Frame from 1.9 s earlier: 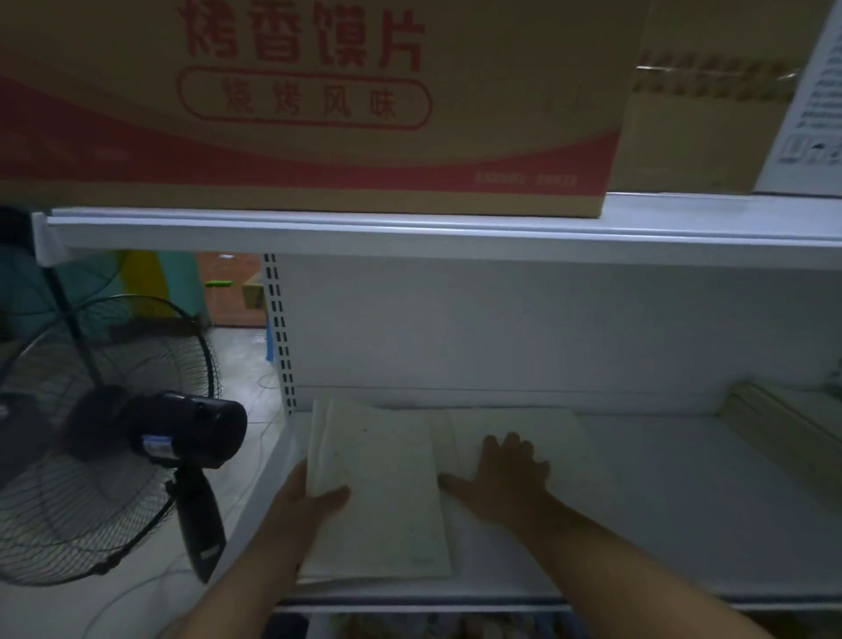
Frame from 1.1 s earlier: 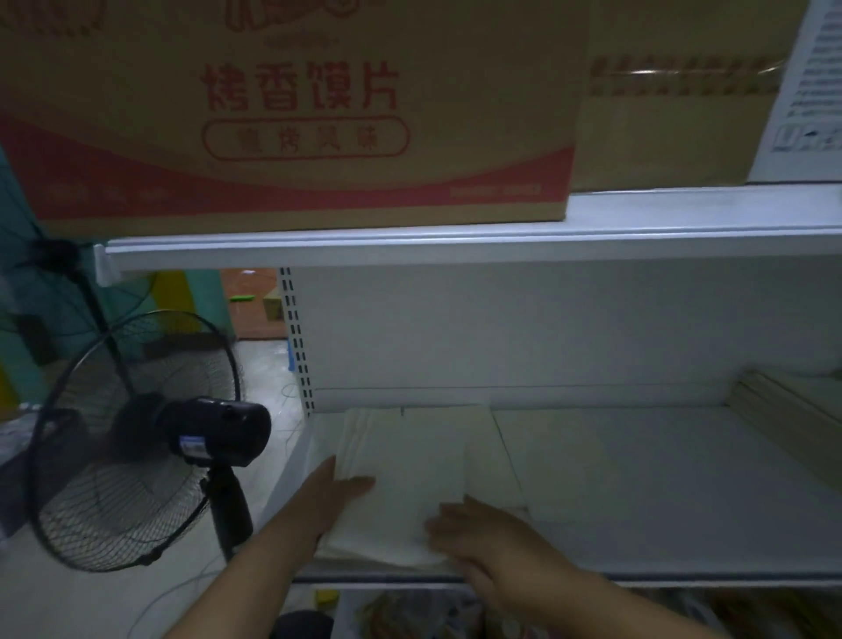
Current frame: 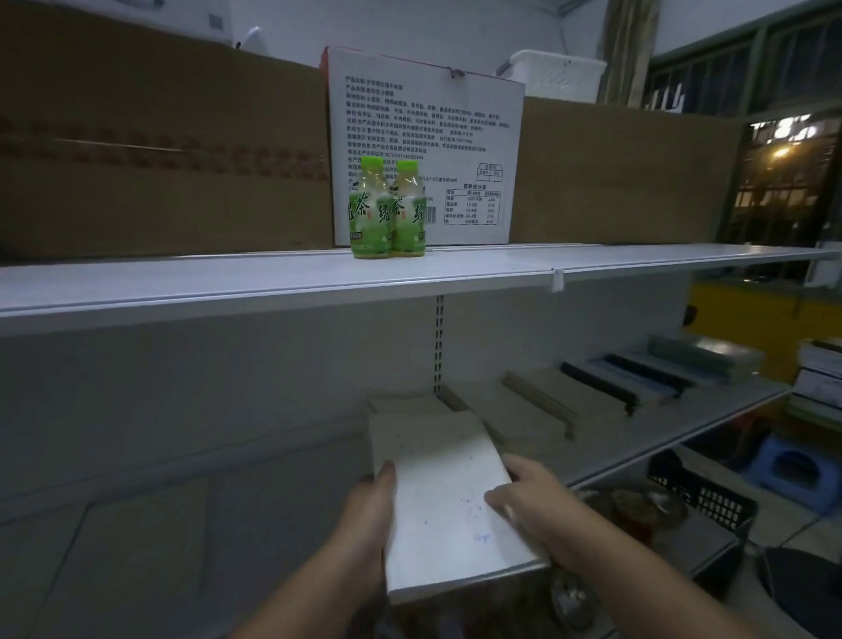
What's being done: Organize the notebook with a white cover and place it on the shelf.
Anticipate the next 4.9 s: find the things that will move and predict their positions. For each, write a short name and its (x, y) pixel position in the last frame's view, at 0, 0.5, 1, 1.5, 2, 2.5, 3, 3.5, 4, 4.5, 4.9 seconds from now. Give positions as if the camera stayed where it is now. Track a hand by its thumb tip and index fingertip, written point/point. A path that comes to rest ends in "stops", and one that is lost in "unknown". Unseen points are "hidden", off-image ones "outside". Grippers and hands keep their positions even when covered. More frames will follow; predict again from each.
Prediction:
small bunch of white notebooks: (447, 503) (432, 425) (425, 432) hidden hidden hidden hidden hidden hidden hidden hidden
white notebook: (132, 560) (132, 560) (132, 560) (132, 560) (151, 555) (160, 542) outside outside outside hidden hidden
white notebook: (29, 577) (29, 577) (29, 577) (29, 577) (29, 577) (29, 577) (18, 571) outside outside outside outside
left hand: (398, 468)/(413, 480) (399, 418)/(392, 425) (402, 411)/(394, 408) (238, 534)/(231, 526) (92, 605)/(51, 595) (50, 604)/(57, 565) outside outside outside outside outside
right hand: (491, 500)/(475, 475) (462, 414)/(451, 408) (443, 422)/(445, 391) (275, 516)/(243, 505) (177, 552)/(193, 522) (169, 536)/(194, 516) outside outside outside outside outside

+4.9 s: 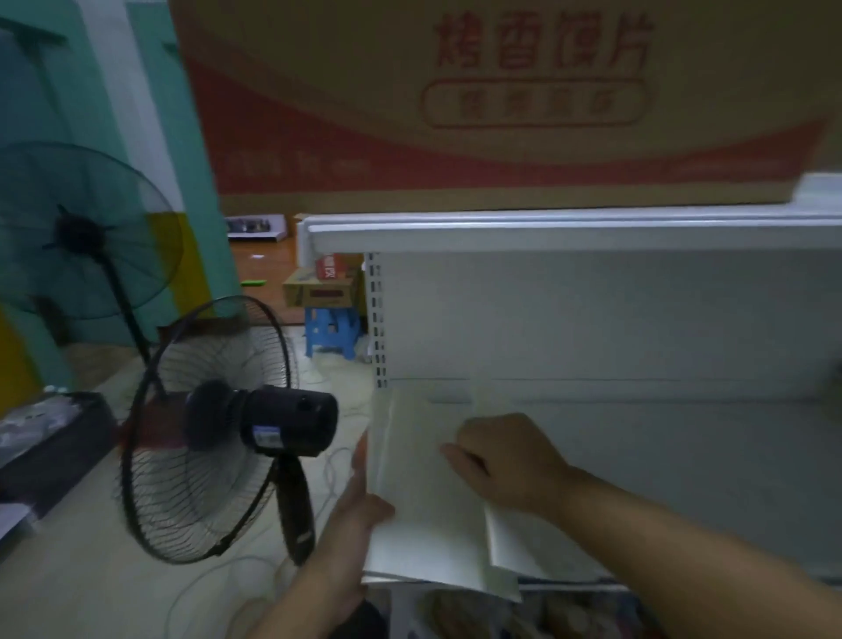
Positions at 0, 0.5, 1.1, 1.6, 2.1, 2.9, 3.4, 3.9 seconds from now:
white notebook: (524, 498) (819, 581) outside outside outside hidden hidden hidden
left hand: (403, 525)/(408, 459) (824, 558)/(769, 506) outside outside outside outside unknown
right hand: (448, 438)/(481, 463) (753, 427)/(781, 486) outside outside outside outside outside outside

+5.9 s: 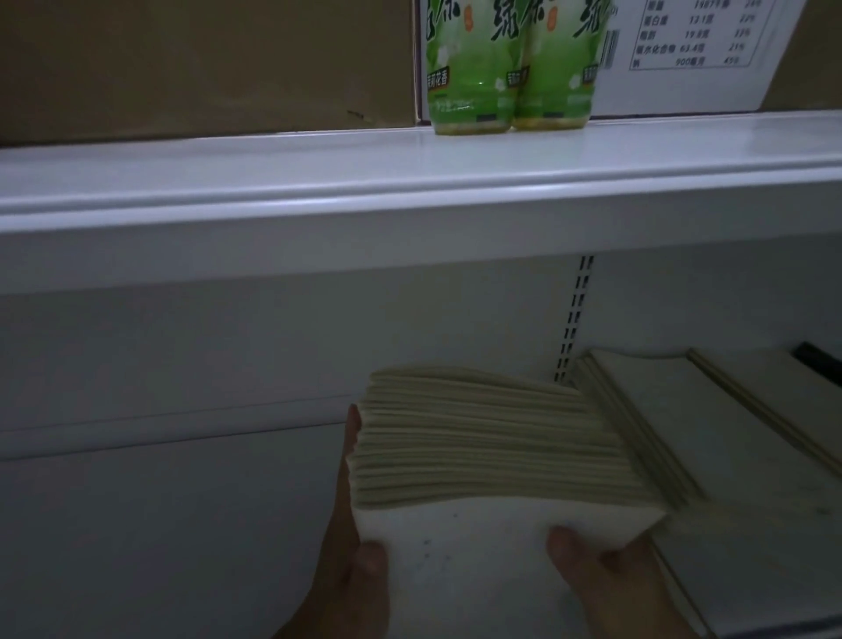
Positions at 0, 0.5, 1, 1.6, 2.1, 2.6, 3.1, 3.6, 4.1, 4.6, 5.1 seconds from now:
thick stack of white notebooks: hidden hidden (493, 469) (517, 467) (520, 464) (539, 468) (524, 460) (497, 454) (496, 454) (509, 454) (509, 454)

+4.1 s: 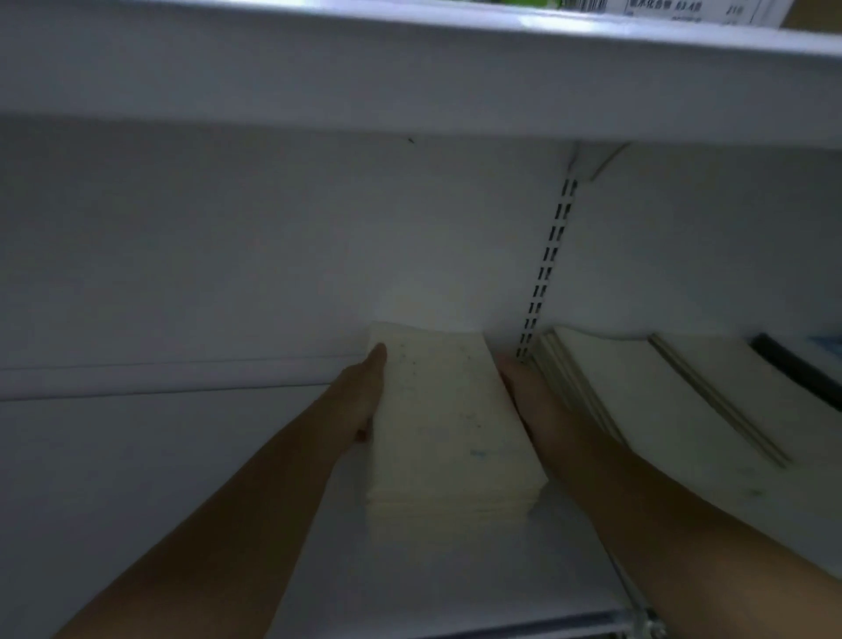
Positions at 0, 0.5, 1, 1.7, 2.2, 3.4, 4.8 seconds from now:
stack of white notebooks: (651, 419) (651, 419) (657, 417) (669, 416) (763, 439) (799, 446) (667, 422)
left hand: (381, 343)/(394, 369) (453, 303)/(449, 302) (653, 420)/(626, 431) (658, 411)/(651, 406) (778, 542)/(627, 419) (731, 463)/(639, 374) (658, 474)/(551, 430)
right hand: (474, 354)/(459, 362) (568, 337)/(559, 320) (667, 409)/(656, 383) (663, 438)/(643, 449) (740, 445)/(747, 395) (742, 468)/(779, 417) (653, 398)/(637, 394)

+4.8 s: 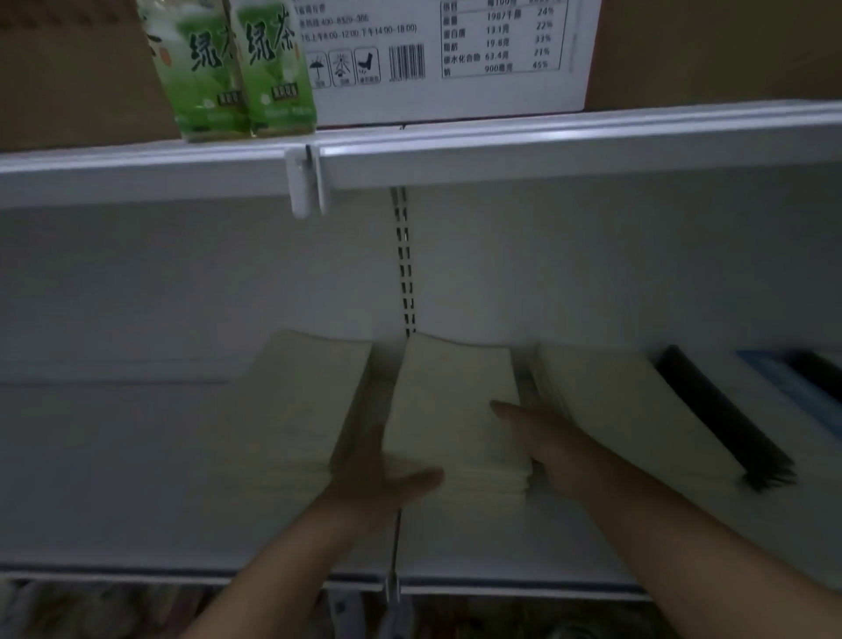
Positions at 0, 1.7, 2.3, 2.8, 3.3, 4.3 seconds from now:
stack of cream-white notebooks: (625, 411) (625, 411) (625, 411) (617, 419) (619, 416) (713, 409)
left hand: (440, 462)/(386, 424) (401, 365)/(398, 358) (432, 327)/(421, 313) (624, 413)/(610, 420) (621, 397)/(599, 395) (714, 425)/(614, 361)
right hand: (481, 399)/(491, 398) (508, 396)/(497, 414) (613, 351)/(630, 324) (627, 405)/(663, 379) (635, 405)/(678, 372) (777, 410)/(745, 383)

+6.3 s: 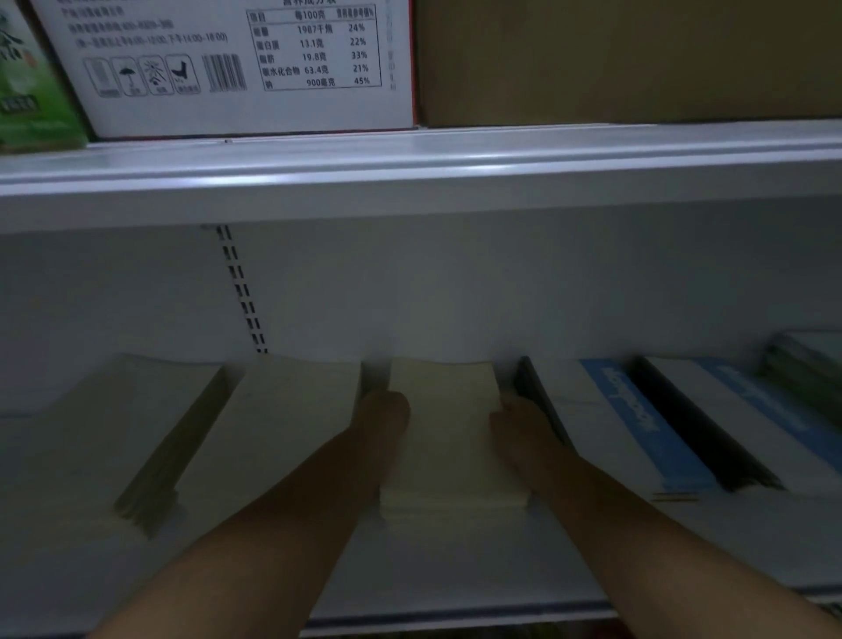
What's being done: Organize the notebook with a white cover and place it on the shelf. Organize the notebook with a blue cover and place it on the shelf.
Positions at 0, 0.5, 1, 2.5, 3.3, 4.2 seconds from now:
stack of blue-and-white notebooks: (612, 427) (612, 427) (612, 427) (664, 415) (696, 422) (694, 437)

